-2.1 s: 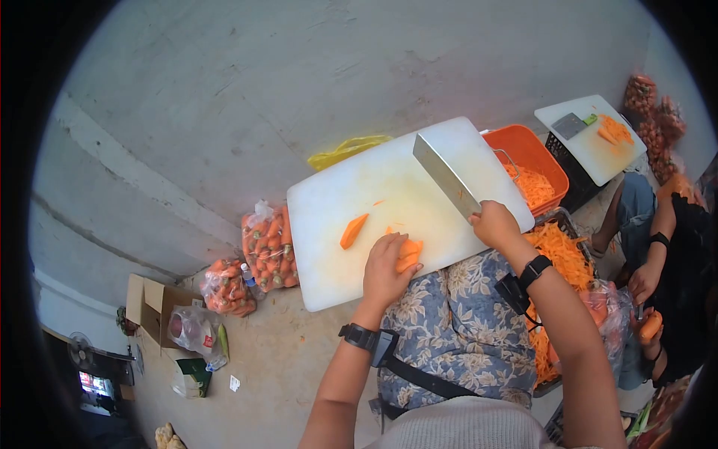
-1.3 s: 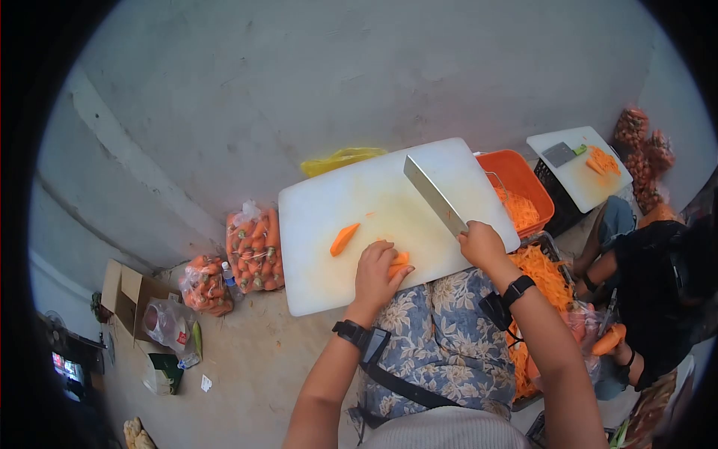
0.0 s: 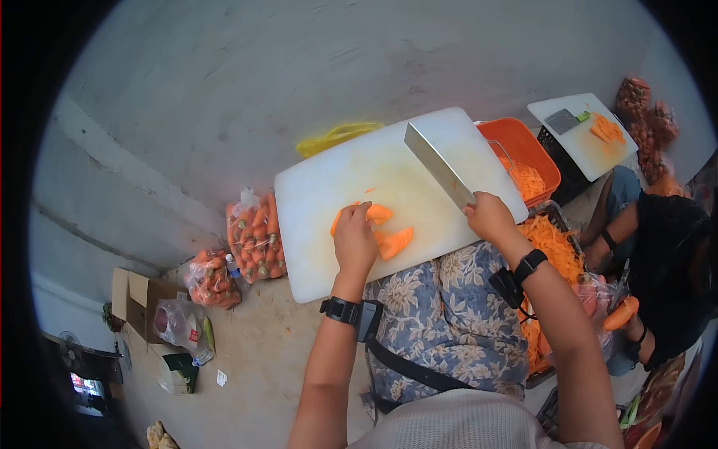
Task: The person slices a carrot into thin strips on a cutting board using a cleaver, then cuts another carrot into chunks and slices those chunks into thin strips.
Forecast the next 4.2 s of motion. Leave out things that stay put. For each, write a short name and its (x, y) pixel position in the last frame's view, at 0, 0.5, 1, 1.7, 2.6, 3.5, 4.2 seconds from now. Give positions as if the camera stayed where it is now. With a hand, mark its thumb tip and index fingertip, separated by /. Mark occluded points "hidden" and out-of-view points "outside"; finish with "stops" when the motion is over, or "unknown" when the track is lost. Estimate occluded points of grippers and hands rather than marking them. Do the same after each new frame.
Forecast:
steel cleaver: (441, 168) (443, 167) (441, 169) (431, 185) (436, 213) (423, 224) (426, 246)
stack of long carrot slices: (395, 242) (395, 242) (395, 242) (413, 230) (416, 237) (420, 236) hidden
small half-round carrot piece: (379, 237) (376, 232) (370, 229) (364, 234) stops
left hand: (377, 223)/(368, 206) (378, 237)/(375, 226) (377, 244)/(367, 229) (413, 245)/(403, 223) (413, 250)/(407, 226) (422, 253)/(420, 238) (415, 259)/(417, 246)
right hand: (466, 210)/(473, 209) (466, 209)/(472, 207) (465, 210)/(473, 209) (464, 217)/(474, 216) (467, 248)/(471, 246) (476, 241)/(472, 228) (488, 251)/(474, 234)

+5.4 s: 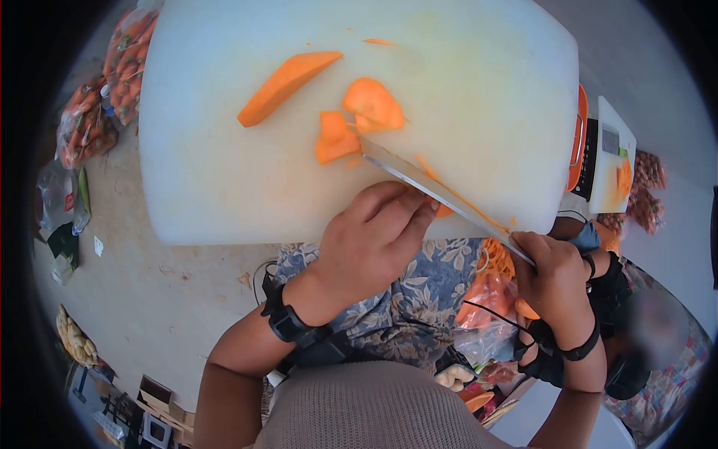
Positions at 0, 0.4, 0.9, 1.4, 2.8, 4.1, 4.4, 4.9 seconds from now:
steel cleaver: (443, 196) (433, 198) (424, 189) (426, 186) (400, 160) (397, 169) (396, 144) (403, 162)
stack of long carrot slices: (442, 207) (430, 176) (439, 182) (441, 182) (439, 188) (442, 183) (439, 184) (446, 184)
right hand: (517, 260)/(517, 242) (515, 270)/(517, 244) (510, 255)/(511, 236) (513, 268)/(517, 253) (484, 230)/(489, 222) (493, 249)/(500, 240) (472, 222)/(485, 220) (487, 241)/(502, 239)

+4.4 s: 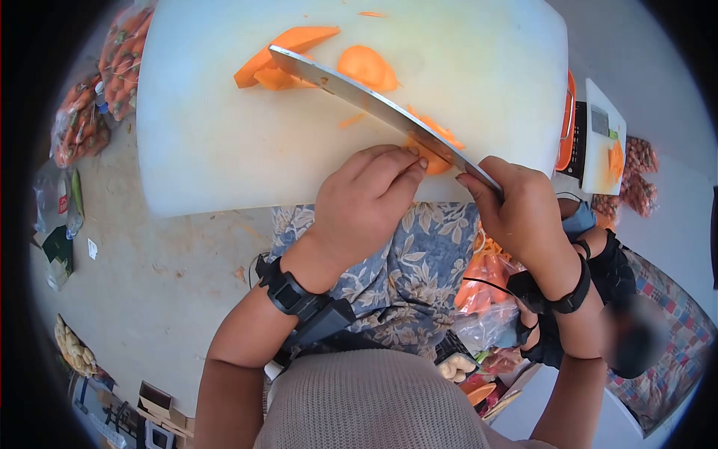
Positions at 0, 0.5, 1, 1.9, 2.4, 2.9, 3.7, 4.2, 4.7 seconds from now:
steel cleaver: (387, 111) (395, 126) (382, 109) (398, 101) (392, 122) (399, 101) (391, 104) (384, 118) (397, 135)
stack of long carrot slices: (431, 146) (438, 145) (437, 147) (430, 157) (438, 144) (433, 154) (436, 147) (445, 146) (447, 151)
right hand: (467, 184)/(480, 182) (483, 201)/(498, 199) (465, 185)/(481, 184) (471, 185)/(489, 189) (475, 199)/(493, 201) (478, 193)/(499, 202) (468, 192)/(486, 197) (462, 193)/(482, 197) (466, 204)/(485, 210)

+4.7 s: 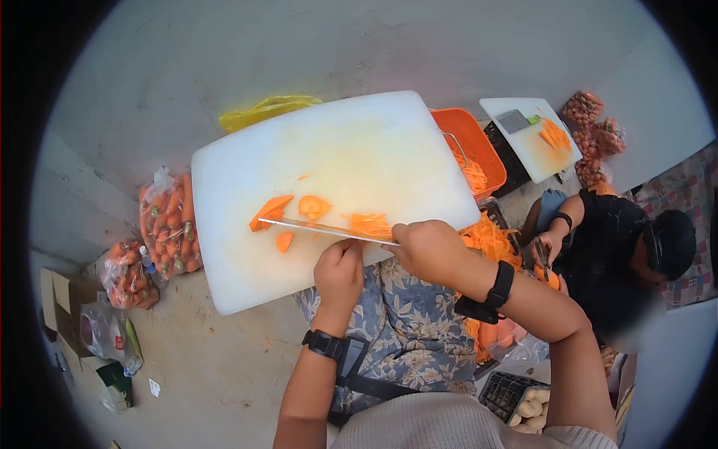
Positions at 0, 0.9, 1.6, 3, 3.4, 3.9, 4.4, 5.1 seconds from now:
steel cleaver: (331, 231) (329, 227) (323, 219) (336, 219) (338, 217) (338, 216) (339, 215) (335, 220)
right hand: (388, 247)/(407, 244) (393, 249)/(394, 243) (392, 250)/(390, 246) (391, 247)/(405, 243) stops

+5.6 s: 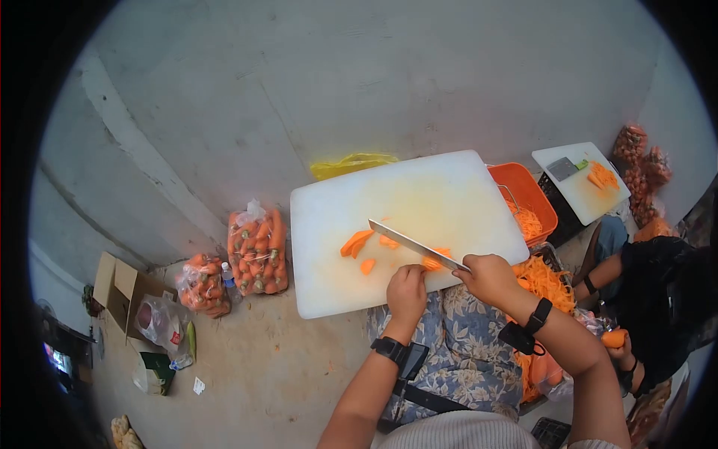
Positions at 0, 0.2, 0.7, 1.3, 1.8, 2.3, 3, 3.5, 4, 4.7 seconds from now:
steel cleaver: (417, 246) (436, 251) (444, 263) (524, 196) (468, 201) (470, 208) (472, 208) (471, 209) (471, 209) (418, 258)
stack of rounded carrot slices: (389, 239) (389, 239) (389, 239) (389, 239) (389, 239) (389, 239) (396, 239) (424, 264) stops
left hand: (423, 273)/(422, 270) (401, 270)/(400, 267) (397, 269)/(392, 272) (395, 274)/(392, 273) (361, 268)/(353, 262) (381, 268)/(376, 261) (406, 245)/(393, 230) (426, 268)/(425, 256) (422, 284)/(414, 269) (422, 280)/(423, 270)
right hand: (456, 274)/(469, 274) (473, 283)/(481, 279) (477, 289)/(486, 285) (534, 226)/(543, 230) (488, 233)/(493, 240) (479, 231)/(488, 241) (479, 233)/(487, 244) (478, 236)/(483, 233) (478, 236)/(484, 243) (463, 268)/(469, 265)

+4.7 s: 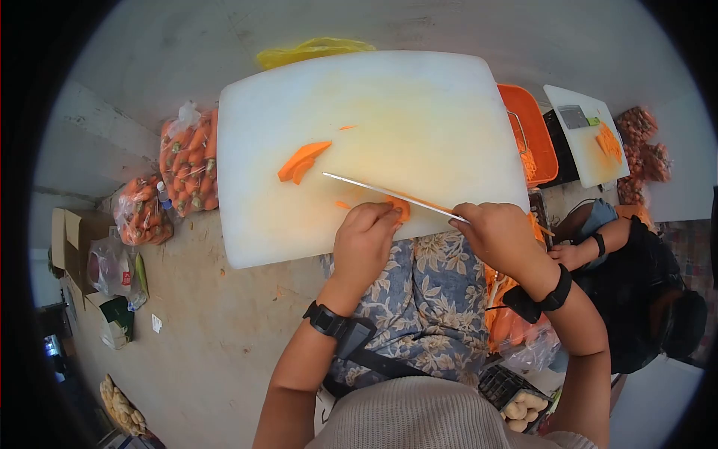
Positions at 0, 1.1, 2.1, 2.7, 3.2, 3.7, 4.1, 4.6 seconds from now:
steel cleaver: (393, 194) (393, 213) (365, 204) (393, 216) (364, 207) (391, 213) (357, 203) (396, 214)
stack of rounded carrot slices: (398, 210) (393, 195) (382, 194) (391, 197) (391, 196) (392, 197) (389, 196) (395, 195)
right hand: (455, 223)/(463, 219) (472, 236)/(459, 221) (442, 228)/(439, 221) (473, 244)/(469, 237) (442, 233)/(440, 226) (469, 244)/(468, 238) (436, 231)/(434, 226) (473, 250)/(472, 245)

